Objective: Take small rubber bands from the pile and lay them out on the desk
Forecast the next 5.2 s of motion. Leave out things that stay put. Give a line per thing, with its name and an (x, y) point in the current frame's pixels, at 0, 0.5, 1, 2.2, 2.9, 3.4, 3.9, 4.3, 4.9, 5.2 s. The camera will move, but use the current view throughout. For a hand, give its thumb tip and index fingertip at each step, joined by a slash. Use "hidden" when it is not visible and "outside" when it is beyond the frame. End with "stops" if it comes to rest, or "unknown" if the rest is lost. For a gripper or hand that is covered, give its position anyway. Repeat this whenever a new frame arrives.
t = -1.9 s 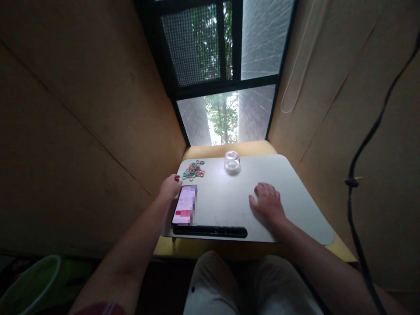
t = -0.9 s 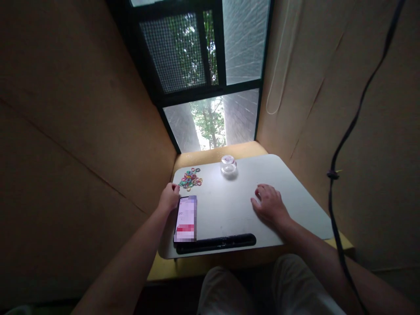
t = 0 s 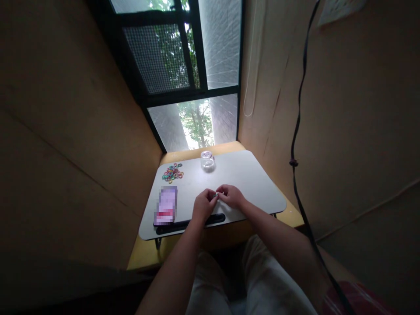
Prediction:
green rubber band: (217, 194) (218, 195) (219, 196) (218, 195) (218, 195) (218, 195) (214, 190) (184, 174) hidden hidden
left hand: (218, 196)/(215, 196) (219, 198)/(216, 195) (217, 196)/(217, 197) (216, 195)/(214, 194) (215, 195)/(213, 195) (216, 195)/(218, 195) (213, 191)/(214, 191) (184, 175)/(184, 175) (174, 226)/(163, 216) (172, 221)/(162, 214)

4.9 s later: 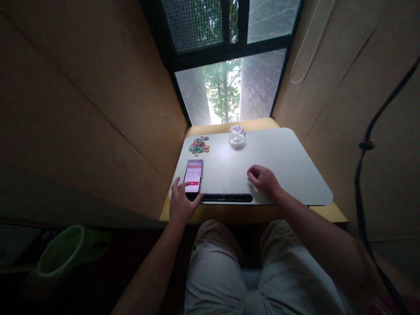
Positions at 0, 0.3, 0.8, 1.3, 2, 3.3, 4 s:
left hand: (200, 196)/(190, 186) (198, 192)/(190, 183) (196, 190)/(186, 182) (218, 187)/(213, 177) (222, 156)/(209, 150) (217, 153)/(205, 148) (202, 153)/(200, 150)

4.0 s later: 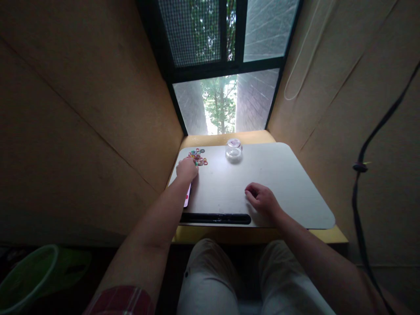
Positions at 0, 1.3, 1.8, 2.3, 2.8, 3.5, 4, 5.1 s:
left hand: (197, 167)/(196, 163) (241, 194)/(241, 193) stops

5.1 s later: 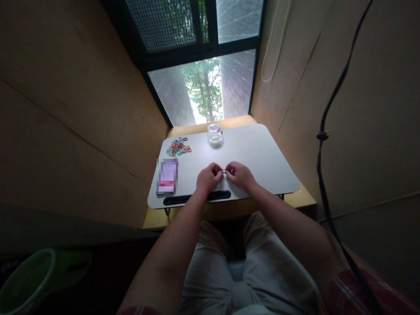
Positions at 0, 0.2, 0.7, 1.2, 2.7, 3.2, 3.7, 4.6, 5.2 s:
dark blue rubber band: (224, 171) (224, 171) (225, 171) (226, 171) (225, 170) (225, 170) (225, 171) (234, 158) (234, 157)
right hand: (228, 172)/(227, 172) (228, 172)/(227, 172) (230, 173)/(227, 173) (229, 173)/(227, 172) (230, 168)/(229, 170) (228, 170)/(226, 167) (228, 171)/(227, 172) (235, 157)/(237, 158) (228, 173)/(231, 158)

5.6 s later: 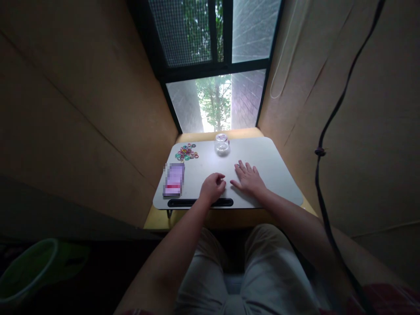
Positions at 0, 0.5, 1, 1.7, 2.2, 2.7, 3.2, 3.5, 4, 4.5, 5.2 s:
left hand: (224, 182)/(224, 177) (201, 184)/(191, 175) (202, 181)/(190, 172) (201, 170)/(189, 166) (202, 173)/(192, 169) (225, 195)/(225, 184) (227, 182)/(229, 179) (228, 183)/(229, 180) (231, 184)/(230, 181) (229, 184)/(228, 184) (194, 163)/(192, 162)
right hand: (231, 181)/(235, 165) (233, 177)/(238, 162) (246, 172)/(249, 159) (251, 173)/(247, 170) (250, 174)/(247, 171) (245, 177)/(243, 178) (238, 183)/(239, 184) (231, 182)/(230, 181) (232, 183)/(232, 184) (234, 182)/(233, 177) (232, 179)/(233, 170)

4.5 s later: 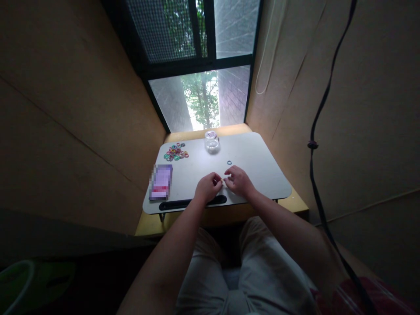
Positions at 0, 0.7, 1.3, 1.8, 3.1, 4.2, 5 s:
dark blue rubber band: (229, 162) hidden hidden (227, 174) (227, 174) hidden (230, 164)
left hand: (221, 182)/(220, 182) (185, 163)/(182, 162) (222, 179)/(222, 173) (225, 177)/(227, 176) (224, 176)/(224, 180) (225, 176)/(225, 179) (200, 172)/(195, 164)
right hand: (227, 179)/(225, 174) (225, 176)/(224, 167) (230, 175)/(228, 173) (229, 176)/(229, 174) (231, 172)/(230, 174) (227, 174)/(226, 163) (246, 173)/(244, 166)

